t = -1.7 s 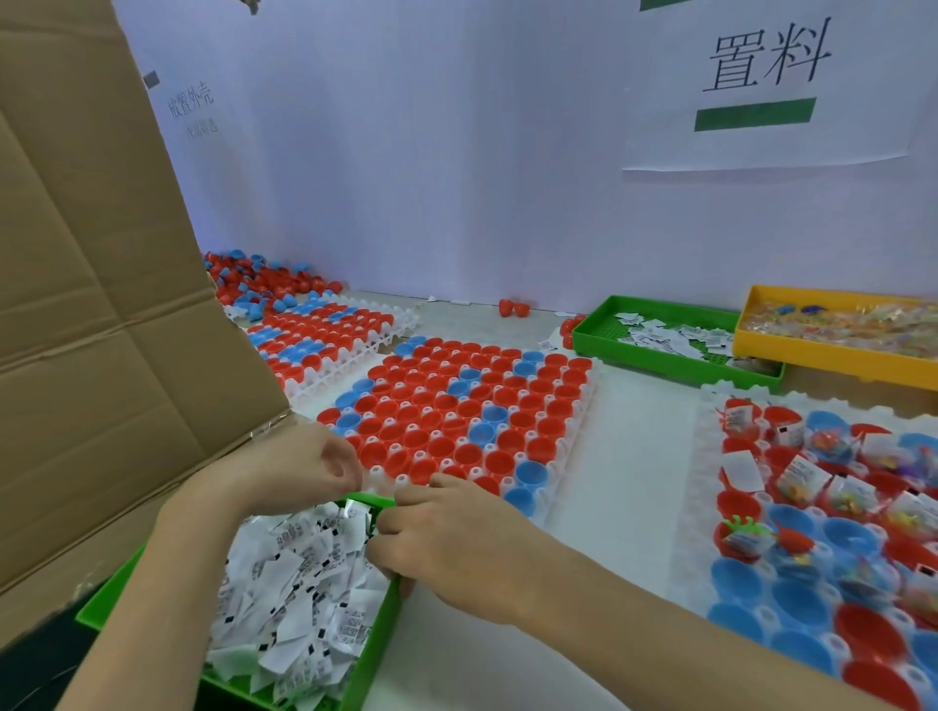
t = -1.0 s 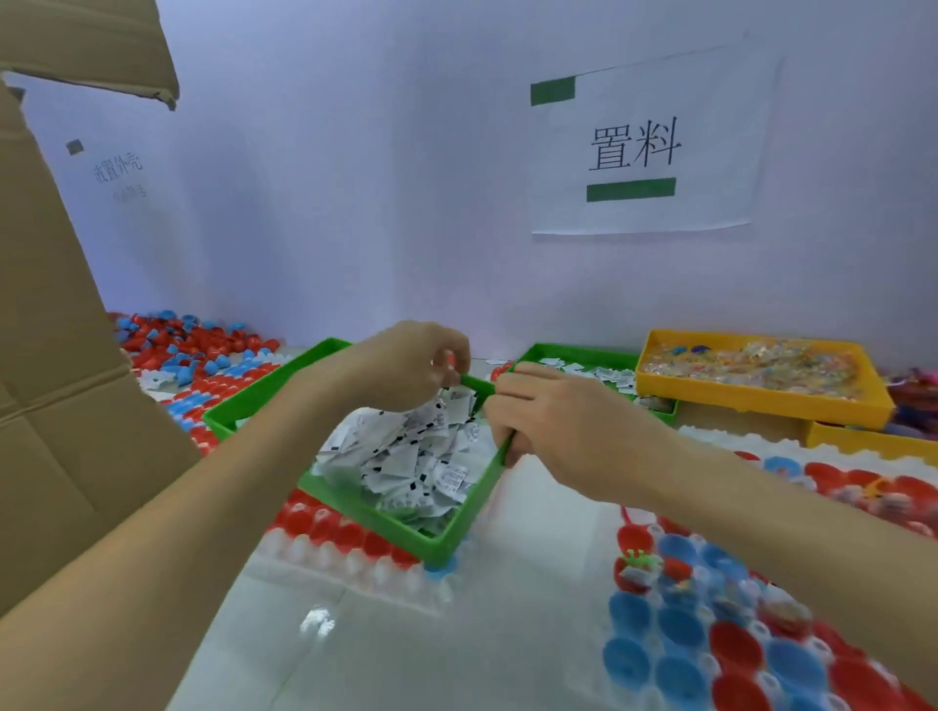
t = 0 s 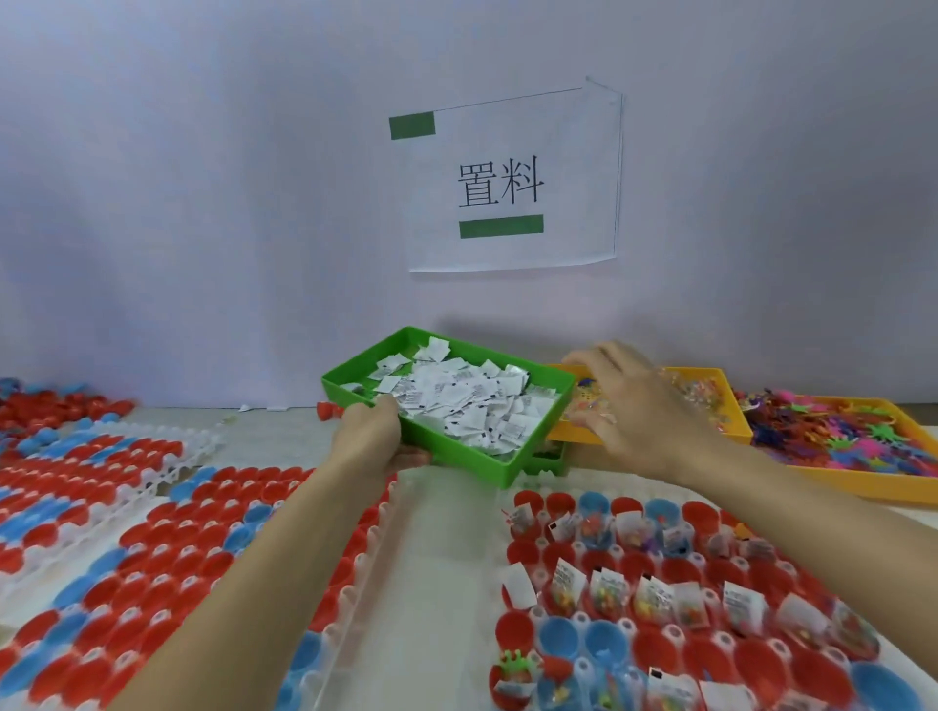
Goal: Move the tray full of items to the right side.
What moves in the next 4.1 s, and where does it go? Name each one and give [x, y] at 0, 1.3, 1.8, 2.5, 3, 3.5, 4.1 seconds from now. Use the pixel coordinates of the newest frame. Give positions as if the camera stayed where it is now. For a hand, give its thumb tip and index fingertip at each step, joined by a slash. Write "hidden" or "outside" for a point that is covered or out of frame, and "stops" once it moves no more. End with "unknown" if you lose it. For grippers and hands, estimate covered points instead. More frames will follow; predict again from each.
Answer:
green tray full of white paper labels: [450, 400] [469, 406] [465, 406] [458, 407] stops
yellow tray of clear packets: [652, 403] [698, 390] [671, 396] [656, 401] [658, 409] stops
left hand: [387, 406]/[400, 426] [443, 409]/[445, 419] unknown
right hand: [568, 414]/[561, 370] [713, 431]/[710, 423] [677, 434]/[681, 428] [659, 424]/[656, 410] [743, 447]/[722, 444] [925, 459]/[894, 450] [818, 452]/[806, 450]

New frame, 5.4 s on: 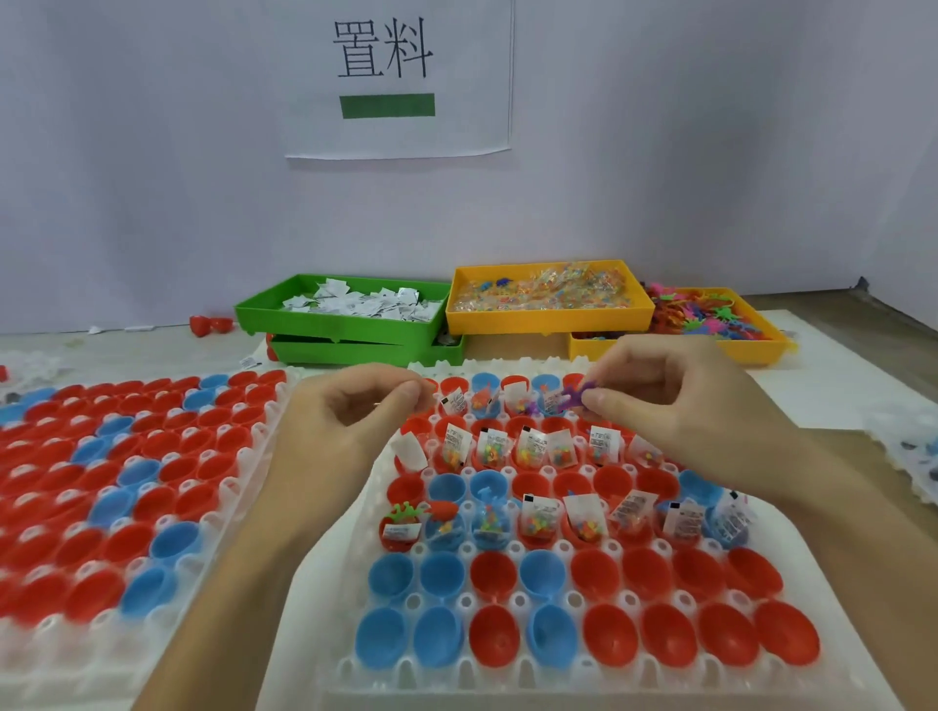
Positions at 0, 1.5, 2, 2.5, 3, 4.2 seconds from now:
small purple toy figure: [573, 396] [641, 389] [786, 550] [775, 619] stops
left hand: [415, 384]/[435, 387] [373, 388]/[379, 368] [370, 392]/[384, 382] [367, 396]/[387, 385] [365, 394]/[387, 381] [355, 398]/[374, 381]
right hand: [580, 395]/[580, 394] [662, 377]/[657, 374] [794, 532]/[785, 517] [766, 593]/[751, 602] [766, 607]/[751, 616] [775, 469]/[737, 463]

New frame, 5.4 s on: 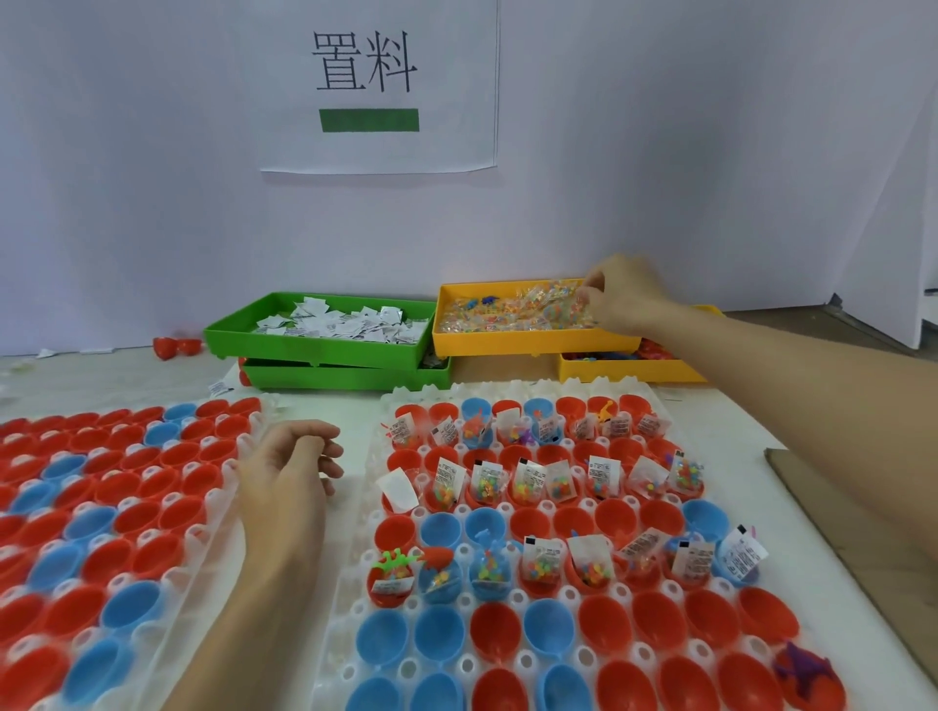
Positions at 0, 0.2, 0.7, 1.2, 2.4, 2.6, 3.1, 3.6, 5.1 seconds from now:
small clear packet of colorful bits: [582, 298] [598, 284] [702, 362] [817, 677] [802, 674] [816, 686] [821, 680] stops
right hand: [583, 288]/[583, 301] [601, 272]/[592, 286] [729, 355]/[710, 357] [816, 678]/[824, 707] outside outside [559, 355]/[539, 366] [413, 324]/[418, 329] [862, 639]/[852, 600]

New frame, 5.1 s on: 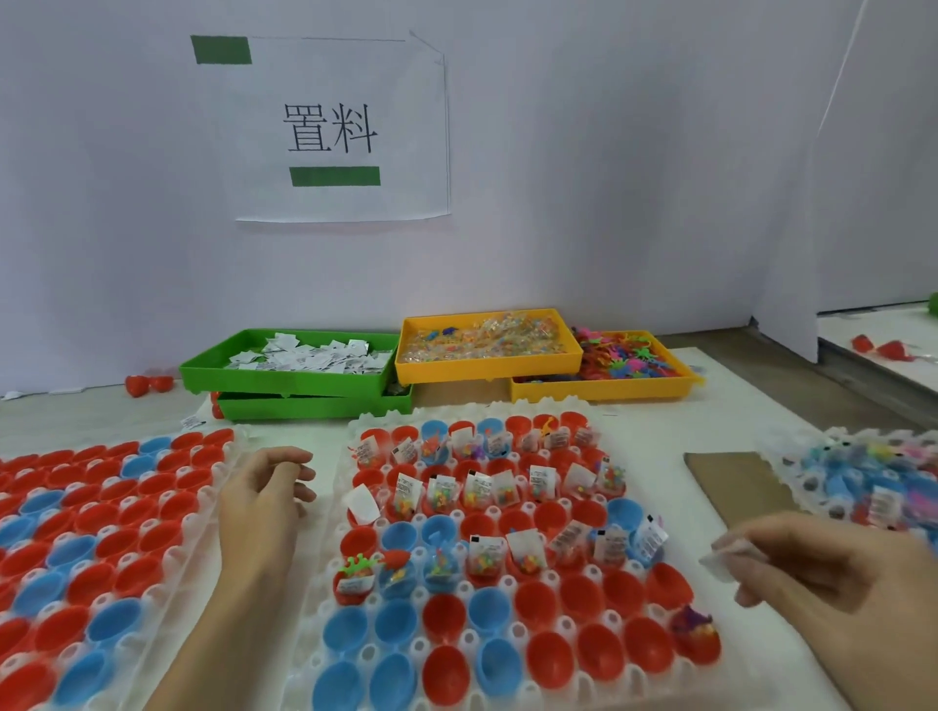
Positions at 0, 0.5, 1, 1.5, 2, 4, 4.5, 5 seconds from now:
white paper label: [731, 557] [713, 618] [710, 642] hidden hidden hidden hidden hidden
right hand: [732, 596]/[714, 562] [707, 612]/[711, 626] [738, 709]/[702, 671] unknown

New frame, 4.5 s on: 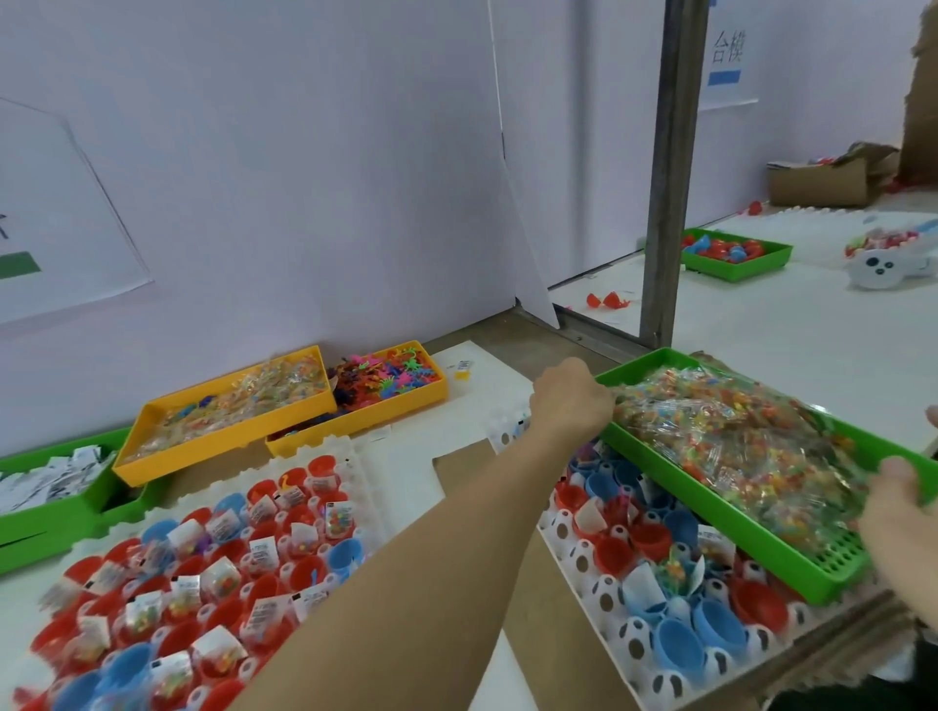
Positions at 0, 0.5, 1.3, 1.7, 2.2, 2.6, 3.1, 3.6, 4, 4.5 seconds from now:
green perforated tray: hidden hidden hidden [218, 372] [241, 344] [261, 336] [242, 324] [213, 298] [169, 280] [152, 230]
heap of clear packets: hidden hidden hidden [224, 358] [252, 330] [268, 332] [239, 337] [225, 331] [253, 380] [259, 387]

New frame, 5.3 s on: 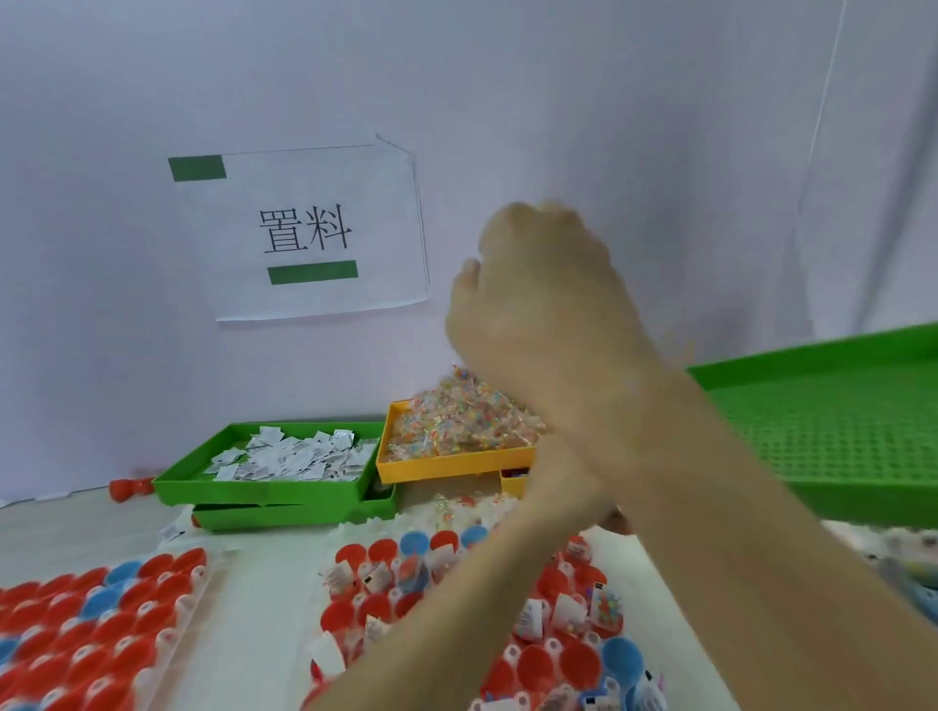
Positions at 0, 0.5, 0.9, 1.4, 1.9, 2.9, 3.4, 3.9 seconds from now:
white paper label with black mark: hidden hidden hidden hidden hidden [262, 502] [287, 515] [322, 532]

